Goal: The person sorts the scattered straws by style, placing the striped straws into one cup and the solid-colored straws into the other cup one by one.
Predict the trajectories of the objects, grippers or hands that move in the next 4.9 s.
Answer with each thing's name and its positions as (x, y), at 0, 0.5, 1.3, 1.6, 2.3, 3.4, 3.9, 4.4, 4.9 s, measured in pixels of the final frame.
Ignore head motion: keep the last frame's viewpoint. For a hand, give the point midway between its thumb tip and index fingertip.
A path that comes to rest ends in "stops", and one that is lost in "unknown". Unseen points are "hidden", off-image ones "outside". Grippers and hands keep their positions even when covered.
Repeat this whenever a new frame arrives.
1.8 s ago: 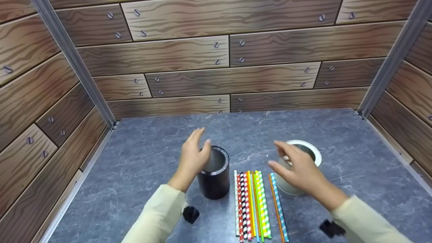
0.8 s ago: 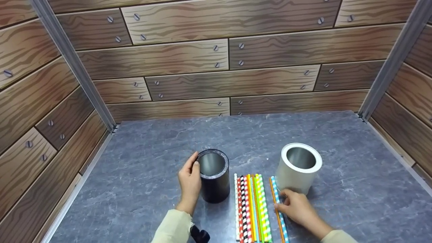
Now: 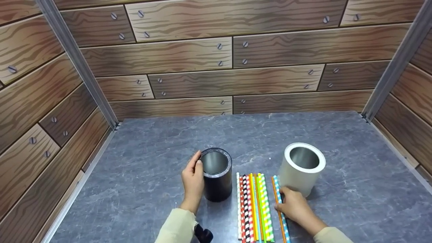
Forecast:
blue and white striped straw: (282, 209) (280, 208) (271, 188) (267, 173) (250, 137) (222, 139) (223, 148) (223, 151) (222, 159)
right hand: (281, 200) (281, 198) (271, 175) (269, 161) (252, 129) (228, 133) (228, 143) (228, 147) (228, 149)

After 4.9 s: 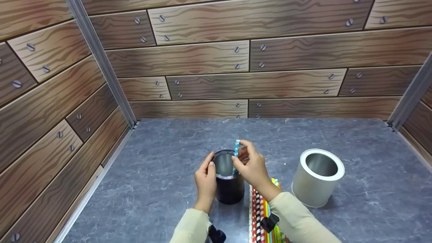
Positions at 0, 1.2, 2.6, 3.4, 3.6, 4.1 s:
right hand: (242, 152) (244, 153) (278, 183) (283, 193) stops

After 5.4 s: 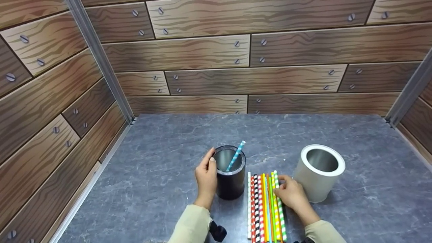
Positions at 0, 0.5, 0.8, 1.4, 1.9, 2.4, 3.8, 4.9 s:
green and white striped straw: (279, 205) (277, 199) (276, 192) (273, 175) (267, 156) (265, 141) (247, 150) (237, 165)
right hand: (281, 184) (279, 178) (277, 172) (274, 156) (273, 140) (272, 130) (260, 142) (251, 153)

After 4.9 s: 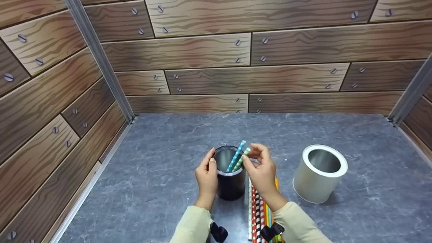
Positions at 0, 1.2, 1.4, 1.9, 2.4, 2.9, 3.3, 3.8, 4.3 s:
right hand: (252, 153) (269, 168) (272, 172) (275, 183) (277, 191) (279, 195) (279, 193) stops

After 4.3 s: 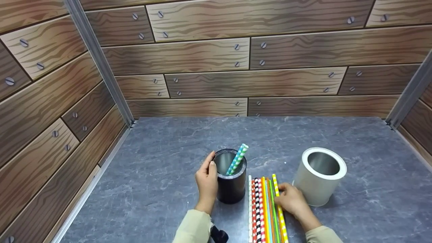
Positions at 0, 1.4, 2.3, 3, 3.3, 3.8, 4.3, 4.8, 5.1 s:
yellow and white striped straw: (280, 208) (277, 194) (277, 174) (272, 150) (274, 147) (266, 149) (254, 156) (244, 163) (243, 165)
right hand: (282, 195) (280, 180) (283, 161) (280, 144) (284, 144) (275, 148) (264, 154) (255, 160) (254, 162)

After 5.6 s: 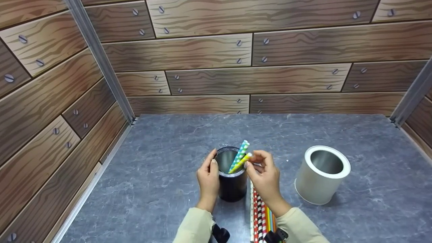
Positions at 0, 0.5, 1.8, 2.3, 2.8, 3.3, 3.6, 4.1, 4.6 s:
right hand: (256, 160) (262, 163) (267, 188) (265, 193) (262, 195) (260, 194) (261, 192) (264, 192) (268, 189)

